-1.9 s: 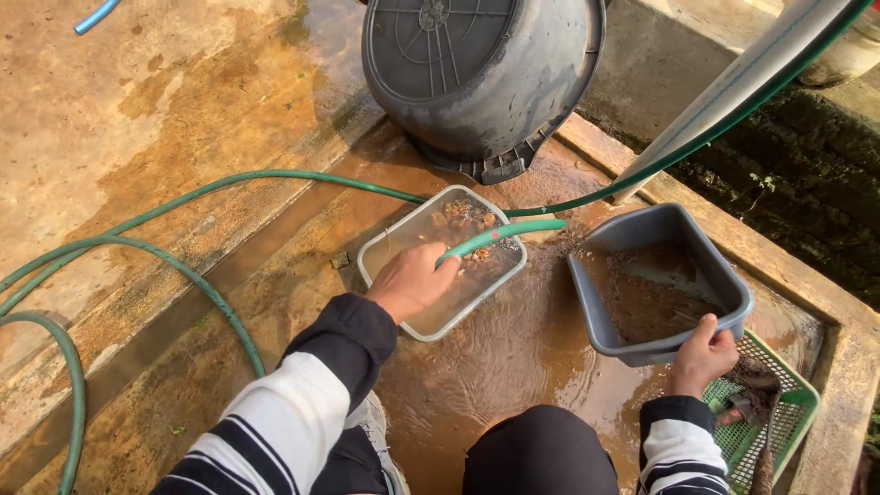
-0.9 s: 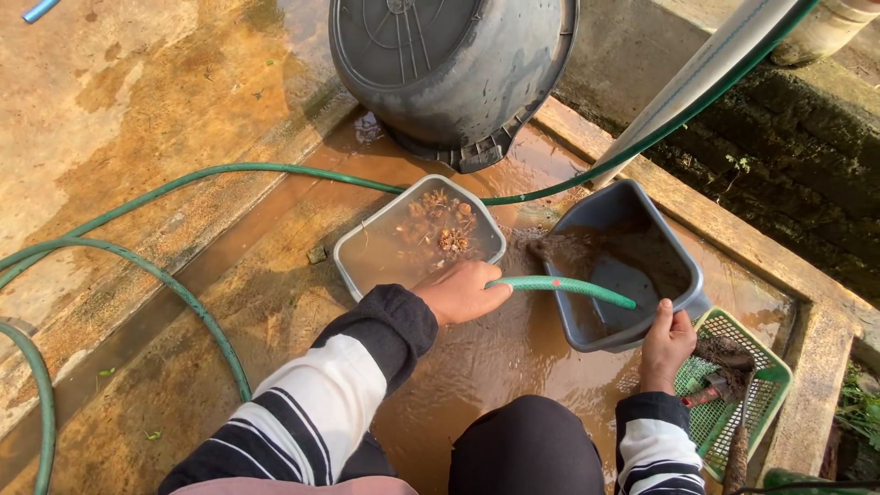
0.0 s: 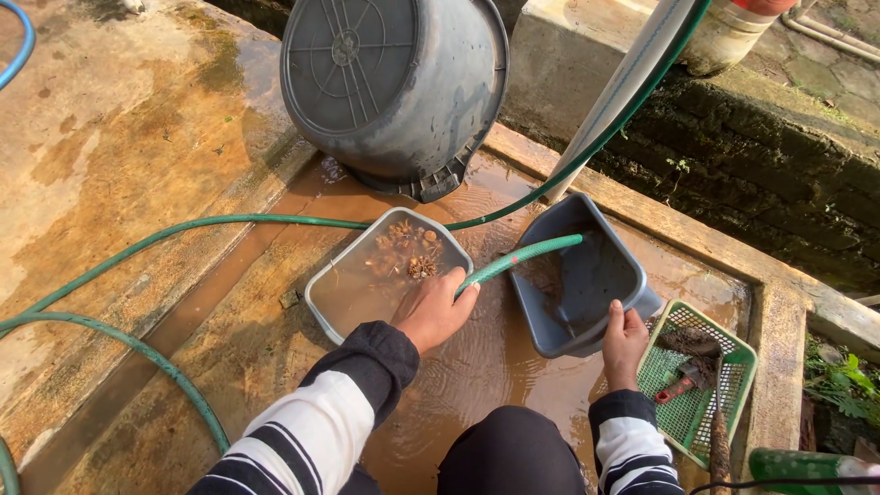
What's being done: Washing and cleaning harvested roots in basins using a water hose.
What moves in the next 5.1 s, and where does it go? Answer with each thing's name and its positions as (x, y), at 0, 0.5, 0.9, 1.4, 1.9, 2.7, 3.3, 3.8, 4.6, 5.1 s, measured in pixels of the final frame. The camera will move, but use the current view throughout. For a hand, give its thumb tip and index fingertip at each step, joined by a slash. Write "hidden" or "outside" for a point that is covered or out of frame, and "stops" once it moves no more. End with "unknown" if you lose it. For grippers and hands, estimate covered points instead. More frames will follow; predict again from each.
green garden hose: (512, 260) (510, 253) (516, 261) (523, 292) (517, 298) (522, 295) (519, 295) (503, 279) (500, 279) (522, 296)
blue-gray plastic basin: (579, 276) (578, 277) (580, 277) (577, 272) (574, 275) (582, 284) (578, 283) (566, 267) (565, 266) (583, 282)
left hand: (475, 286)/(456, 297) (474, 283)/(456, 295) (477, 290)/(456, 301) (480, 306)/(457, 317) (478, 309)/(453, 320) (474, 304)/(450, 318) (478, 307)/(459, 317) (469, 298)/(452, 306) (469, 299)/(453, 306) (482, 312)/(460, 322)
right hand: (617, 302)/(607, 309) (615, 302)/(607, 310) (618, 301)/(608, 313) (617, 299)/(607, 313) (607, 296)/(602, 309) (616, 315)/(616, 336) (601, 309)/(603, 329) (558, 264)/(570, 283) (557, 270)/(569, 290) (609, 318)/(616, 325)

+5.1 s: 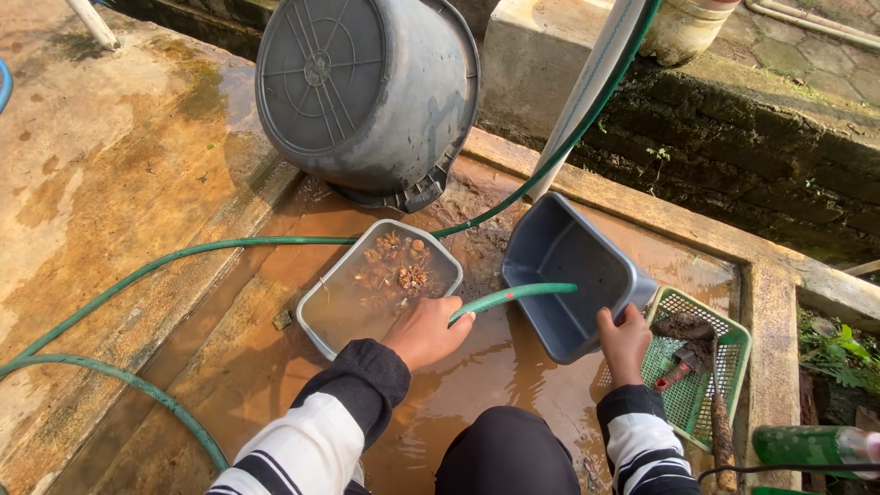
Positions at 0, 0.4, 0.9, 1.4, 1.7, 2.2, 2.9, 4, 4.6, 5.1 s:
green garden hose: (507, 296) (520, 307) (511, 303) (513, 314) (513, 314) (499, 315) (478, 301) (440, 287) (414, 281) (401, 277)
blue-gray plastic basin: (572, 276) (580, 289) (570, 292) (567, 296) (559, 300) (558, 287) (634, 318) (603, 285) (565, 291) (565, 291)
left hand: (470, 316)/(449, 327) (475, 325)/(449, 336) (473, 323)/(457, 331) (474, 328)/(454, 339) (473, 329)/(452, 344) (470, 328)/(455, 338) (451, 318)/(437, 325) (413, 304)/(400, 315) (382, 306)/(370, 312) (366, 307)/(348, 312)
right hand: (601, 309)/(608, 315) (618, 339)/(621, 338) (615, 338)/(614, 340) (619, 328)/(618, 329) (627, 341)/(627, 336) (623, 335)/(625, 330) (666, 322)/(664, 337) (664, 324)/(656, 330) (572, 299)/(570, 308) (580, 253)/(584, 256)

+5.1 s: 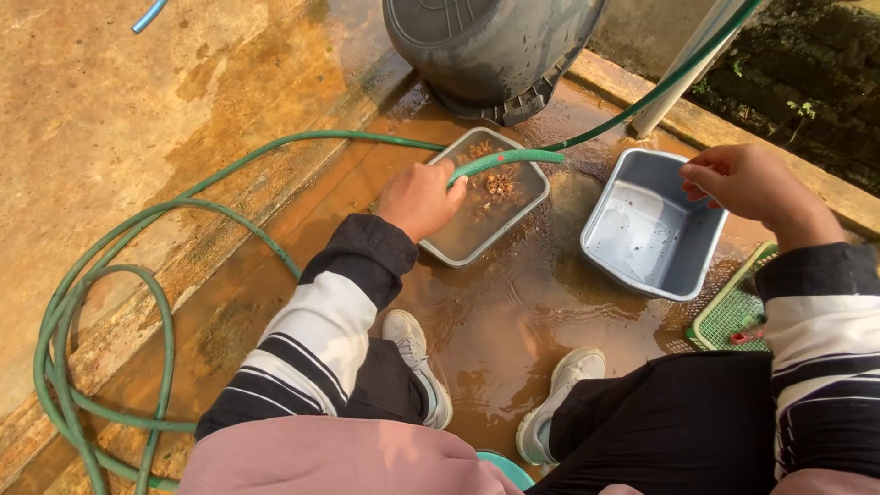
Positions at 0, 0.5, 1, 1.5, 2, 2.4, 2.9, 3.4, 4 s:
green garden hose: (499, 158) (500, 164) (518, 167) (445, 154) (428, 148) (427, 152) (450, 151) (422, 154) (418, 153)
blue-gray plastic basin: (655, 224) (655, 224) (655, 224) (655, 224) (662, 226) (603, 217) (600, 207) stops
left hand: (463, 180)/(444, 186) (465, 186)/(448, 196) (474, 186)/(455, 199) (414, 171)/(397, 188) (397, 170)/(382, 191) (398, 173)/(383, 190) (417, 172)/(401, 191) (393, 180)/(379, 198) (392, 178)/(378, 195)
right hand: (691, 169)/(694, 176) (597, 230)/(597, 232) (601, 188)/(595, 184) (522, 225)/(523, 220) (578, 256)/(603, 233) (517, 266)/(537, 239) (483, 269)/(480, 249) (474, 214)/(496, 180) (473, 258)/(463, 229)

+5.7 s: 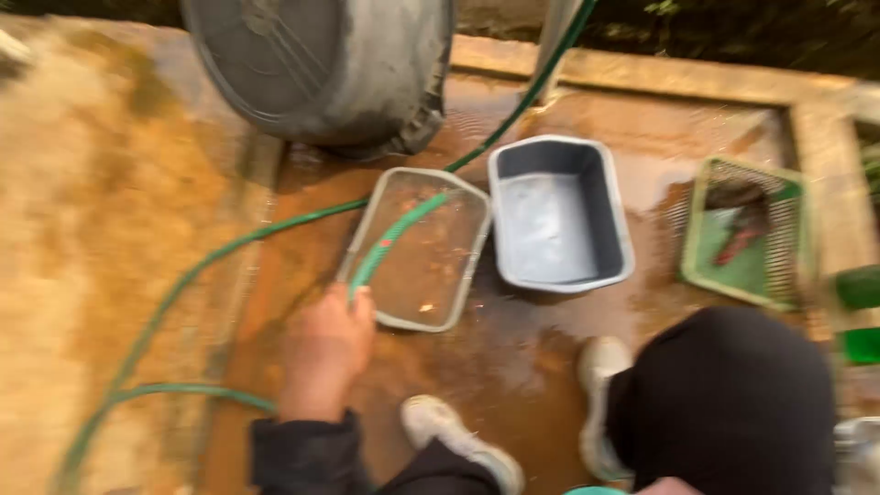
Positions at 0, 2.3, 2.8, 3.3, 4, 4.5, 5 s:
green garden hose: (386, 242) (468, 201) (460, 209) (458, 215) (468, 225) (468, 244) (448, 258)
blue-gray plastic basin: (560, 214) (560, 214) (560, 214) (560, 214) (560, 214) (579, 186) (588, 181)
left hand: (358, 283)/(342, 302) (449, 244)/(436, 256) (443, 251)/(431, 263) (438, 260)/(428, 271) (445, 272)/(435, 295) (445, 288)/(436, 309) (426, 306)/(417, 328)

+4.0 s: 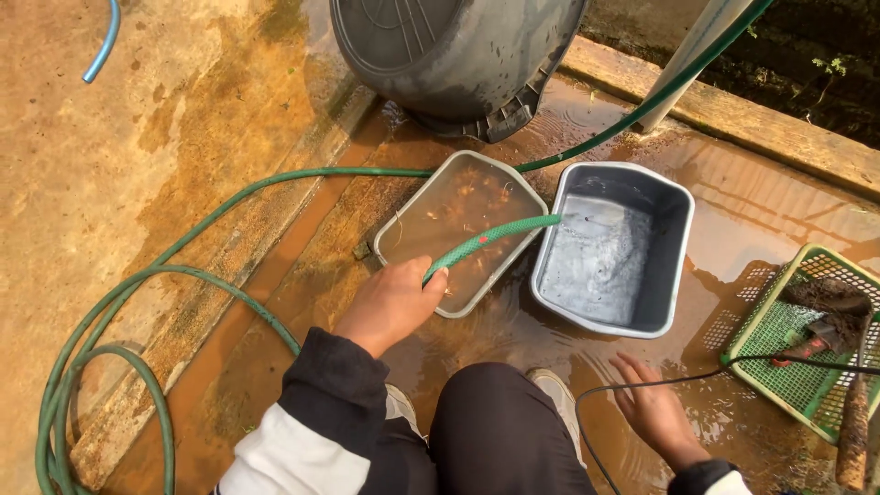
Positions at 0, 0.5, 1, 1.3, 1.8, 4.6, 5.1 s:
green garden hose: (483, 239) (475, 257) (451, 261) (448, 261) (462, 264) (481, 242) (493, 243)
left hand: (442, 272)/(424, 289) (434, 287)/(419, 302) (410, 296)/(394, 311) (406, 294)/(391, 312) (421, 297)/(408, 308) (442, 272)/(430, 280) (447, 273)/(439, 278)
right hand: (614, 393)/(613, 364) (575, 329)/(571, 308) (579, 320)/(575, 301) (646, 380)/(648, 351) (573, 470)/(544, 434) unknown

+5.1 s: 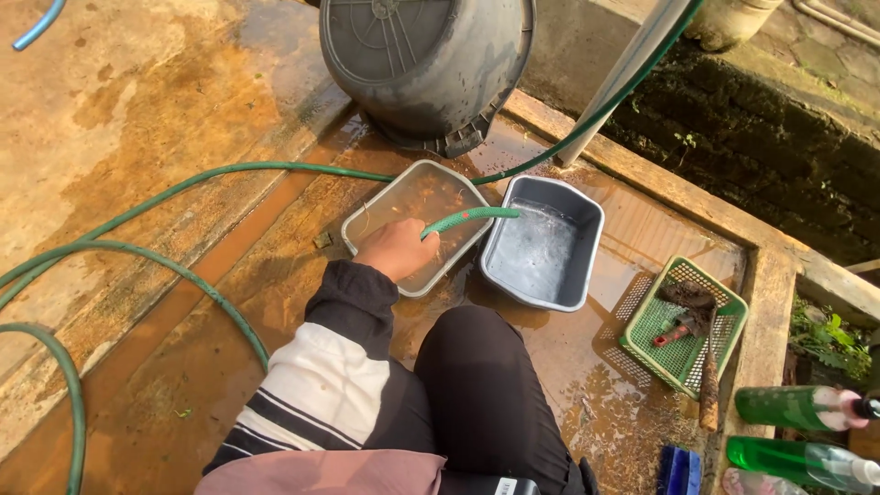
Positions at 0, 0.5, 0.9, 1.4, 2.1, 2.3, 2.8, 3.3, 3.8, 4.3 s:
green garden hose: (465, 214) (458, 218) (454, 217) (461, 212) (468, 214) (472, 217) (479, 220) (478, 214) (473, 214) (466, 237)
black power bank with cable: (492, 485) (492, 485) (492, 485) (476, 486) outside outside outside outside outside hidden
left hand: (430, 236)/(419, 245) (428, 239)/(416, 247) (425, 238)/(414, 247) (429, 236)/(415, 247) (435, 236)/(421, 246) (437, 237)/(422, 247) (444, 238)/(427, 249) (443, 234)/(423, 249) (440, 235)/(422, 248) (433, 254)/(417, 267)

